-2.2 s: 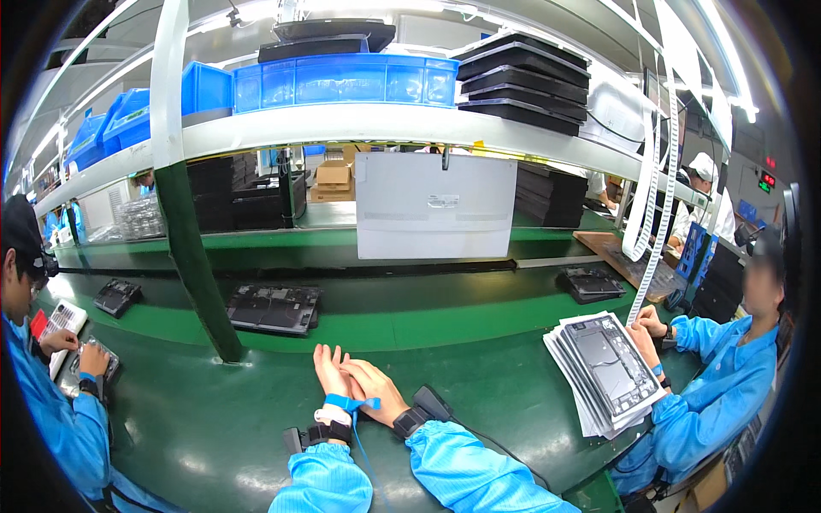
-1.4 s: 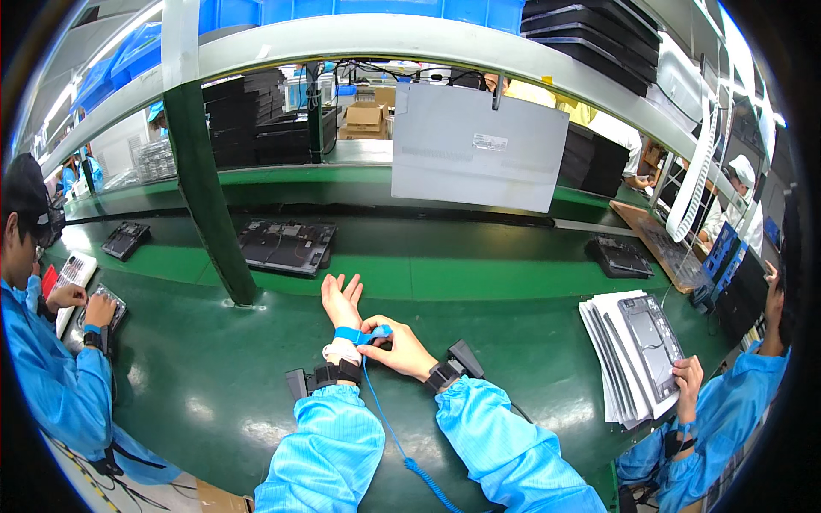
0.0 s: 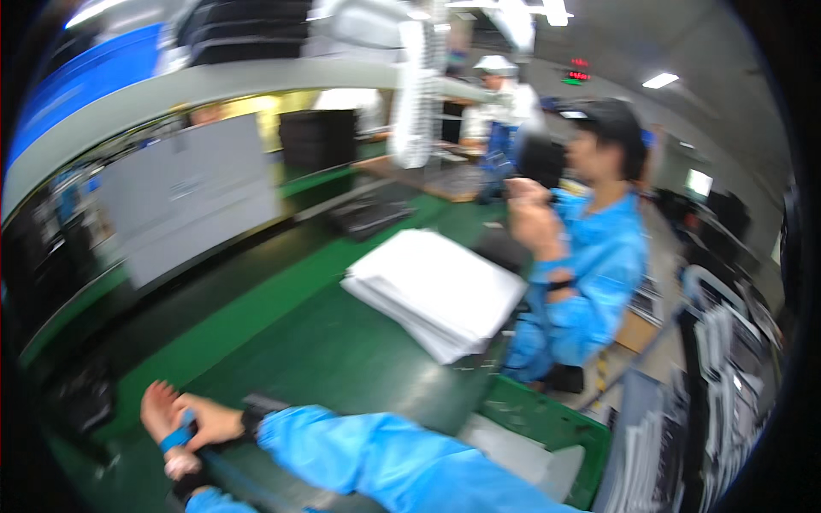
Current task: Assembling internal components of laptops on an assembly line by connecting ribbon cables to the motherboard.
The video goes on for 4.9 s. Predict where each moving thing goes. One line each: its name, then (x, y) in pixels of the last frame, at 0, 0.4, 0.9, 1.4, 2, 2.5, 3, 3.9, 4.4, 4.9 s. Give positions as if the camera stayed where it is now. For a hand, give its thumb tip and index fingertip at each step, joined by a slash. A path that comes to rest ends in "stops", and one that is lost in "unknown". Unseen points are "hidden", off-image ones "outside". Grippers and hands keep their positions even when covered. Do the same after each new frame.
gray laptop chassis: (369, 214) (369, 214) (369, 214) (369, 214) (369, 214) (369, 214) (352, 213) (243, 306) (241, 394) (240, 467)
black plastic tray: (369, 223) (369, 223) (369, 223) (369, 223) (369, 223) (369, 223) (354, 222) (255, 322) (247, 408) (252, 465)
laptop motherboard: hidden hidden hidden hidden (346, 208) (346, 208) (344, 212) (232, 302) (201, 381) (195, 441)
left hand: (145, 386)/(154, 377) (142, 378)/(147, 370) (161, 377)/(164, 372) (172, 378)/(173, 373) (191, 383)/(192, 377) (197, 394)/(198, 386) (197, 387)/(201, 385) (198, 363)/(215, 360) (186, 422)/(190, 422) (177, 482)/(183, 460)
right hand: (190, 451)/(173, 418) (180, 434)/(185, 424) (178, 422)/(192, 425) (183, 424)/(201, 424) (220, 350)/(222, 341) (326, 270)/(328, 252) (348, 244)/(350, 245) (260, 367)/(256, 340) (249, 464)/(226, 437) (291, 401)/(287, 366)

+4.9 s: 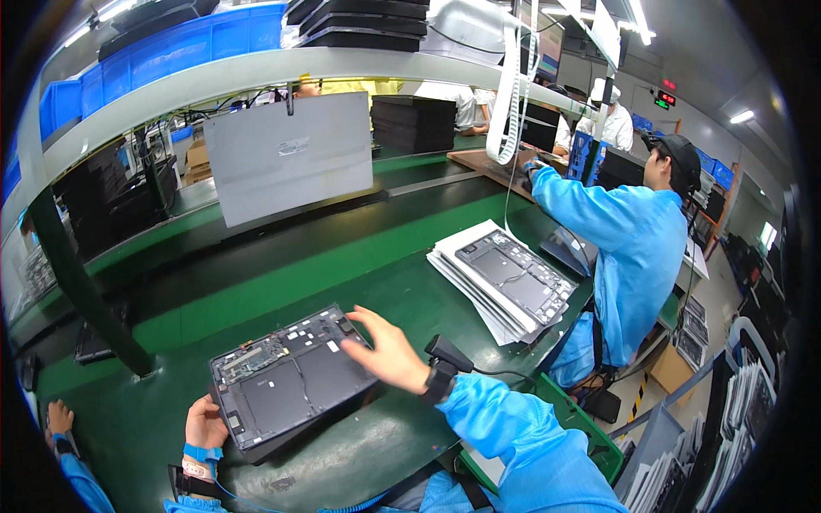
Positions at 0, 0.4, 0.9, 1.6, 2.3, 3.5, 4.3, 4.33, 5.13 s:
gray laptop chassis: (293, 376) (303, 395) (296, 409) (308, 413) stops
black plastic tray: (295, 391) (305, 410) (303, 421) hidden hidden hidden hidden hidden hidden
laptop motherboard: (251, 359) (257, 377) (252, 396) (260, 405) (265, 403) (303, 386) (312, 395) stops
left hand: (213, 403)/(226, 384) (219, 413)/(232, 403) (208, 404)/(216, 414) (236, 399)/(229, 391) (273, 411)/(261, 391) (306, 372)/(297, 367) (315, 383)/(305, 377) stops
right hand: (346, 342)/(351, 312) (364, 354)/(359, 335) (355, 363)/(343, 342) (391, 340)/(384, 336) (357, 355)/(352, 355) (335, 368)/(334, 367) stops

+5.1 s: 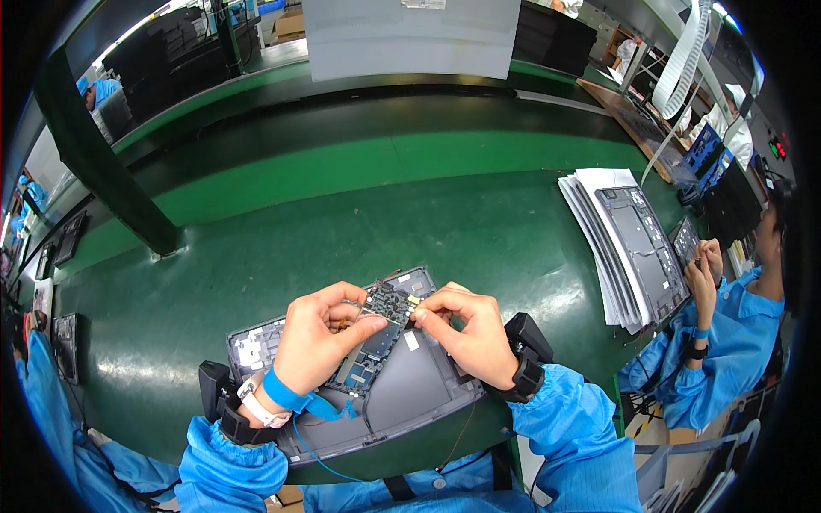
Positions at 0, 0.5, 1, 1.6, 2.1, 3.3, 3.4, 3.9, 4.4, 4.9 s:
left hand: (381, 322)/(371, 308) (376, 327)/(367, 307) (384, 325)/(369, 310) (386, 324)/(372, 310) (386, 327)/(372, 313) (379, 326)/(379, 302) (383, 326)/(386, 299) (375, 320)/(375, 291) (373, 314)/(368, 287) (370, 313)/(373, 310)
right hand: (419, 317)/(415, 313) (420, 316)/(416, 313) (422, 319)/(416, 316) (420, 318)/(419, 312) (419, 320)/(417, 314) (420, 319)/(420, 311) (424, 318)/(423, 310) (475, 452)/(451, 441) (426, 343)/(414, 332) (393, 316)/(389, 304)

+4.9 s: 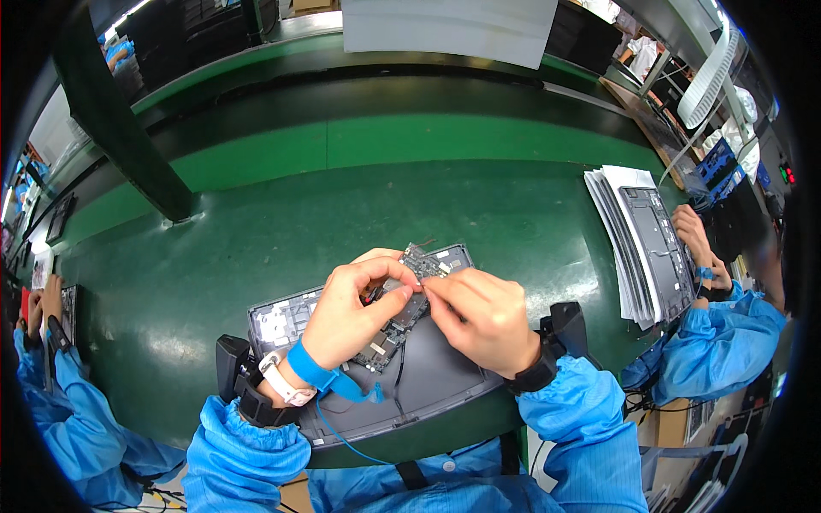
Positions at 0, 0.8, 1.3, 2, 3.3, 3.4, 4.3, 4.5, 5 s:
laptop motherboard: (399, 309) (404, 308) (404, 319) (402, 325) (404, 331) (404, 331) (403, 327) (403, 315) (401, 312)
left hand: (407, 288)/(410, 286) (408, 294)/(407, 285) (408, 295)/(412, 280) (409, 297)/(415, 283) (412, 302)/(416, 288) (414, 302)/(417, 289) (413, 310)/(419, 285) (407, 300)/(405, 255) (404, 303)/(406, 261)
right hand: (432, 292)/(431, 280) (449, 291)/(451, 286) (458, 290)/(461, 283) (463, 294)/(459, 287) (465, 314)/(459, 294) (464, 314)/(458, 293) (459, 298)/(459, 288) (453, 292)/(459, 285) (451, 292)/(457, 285)

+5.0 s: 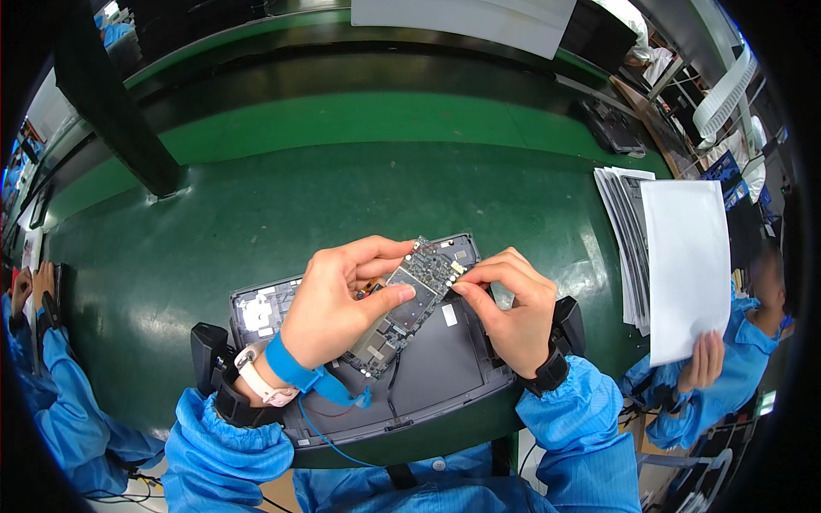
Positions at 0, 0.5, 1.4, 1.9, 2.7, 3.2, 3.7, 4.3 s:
laptop motherboard: (404, 305) (401, 299) (379, 290) (380, 290) (365, 300) stops
left hand: (408, 295)/(412, 249) (409, 292)/(414, 238) (375, 288)/(395, 261) (371, 303)/(397, 267) (248, 207)/(257, 191) (272, 209)/(278, 196) (272, 210)/(279, 198) unknown
right hand: (458, 286)/(466, 279) (455, 285)/(462, 276) (445, 302)/(443, 295) (446, 303)/(446, 297) (342, 296)/(307, 287) (353, 303)/(307, 297) (354, 309)/(305, 307) (354, 312)/(302, 315)

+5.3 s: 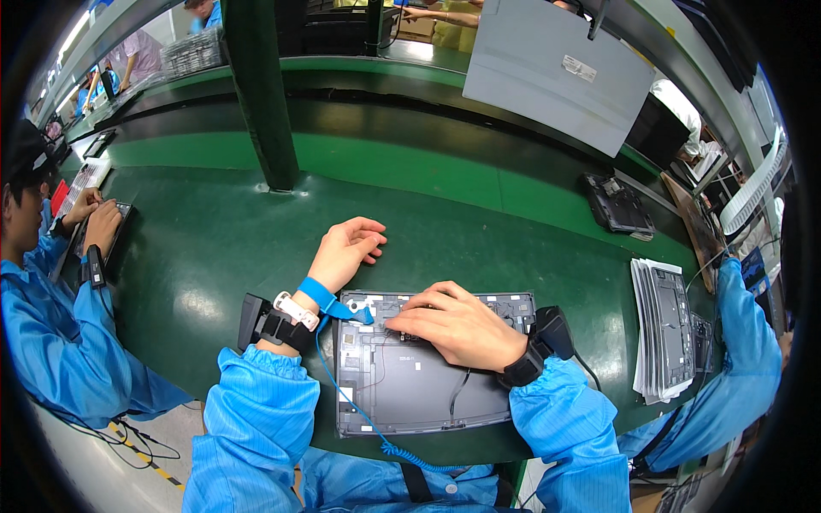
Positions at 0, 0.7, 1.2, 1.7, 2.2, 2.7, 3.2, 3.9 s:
right hand: (424, 333)/(395, 321) (418, 333)/(389, 325) (429, 327)/(397, 315) (423, 332)/(399, 322) (437, 323)/(416, 315) (431, 334)/(415, 322) (429, 328)/(411, 321) (437, 327)/(418, 314)

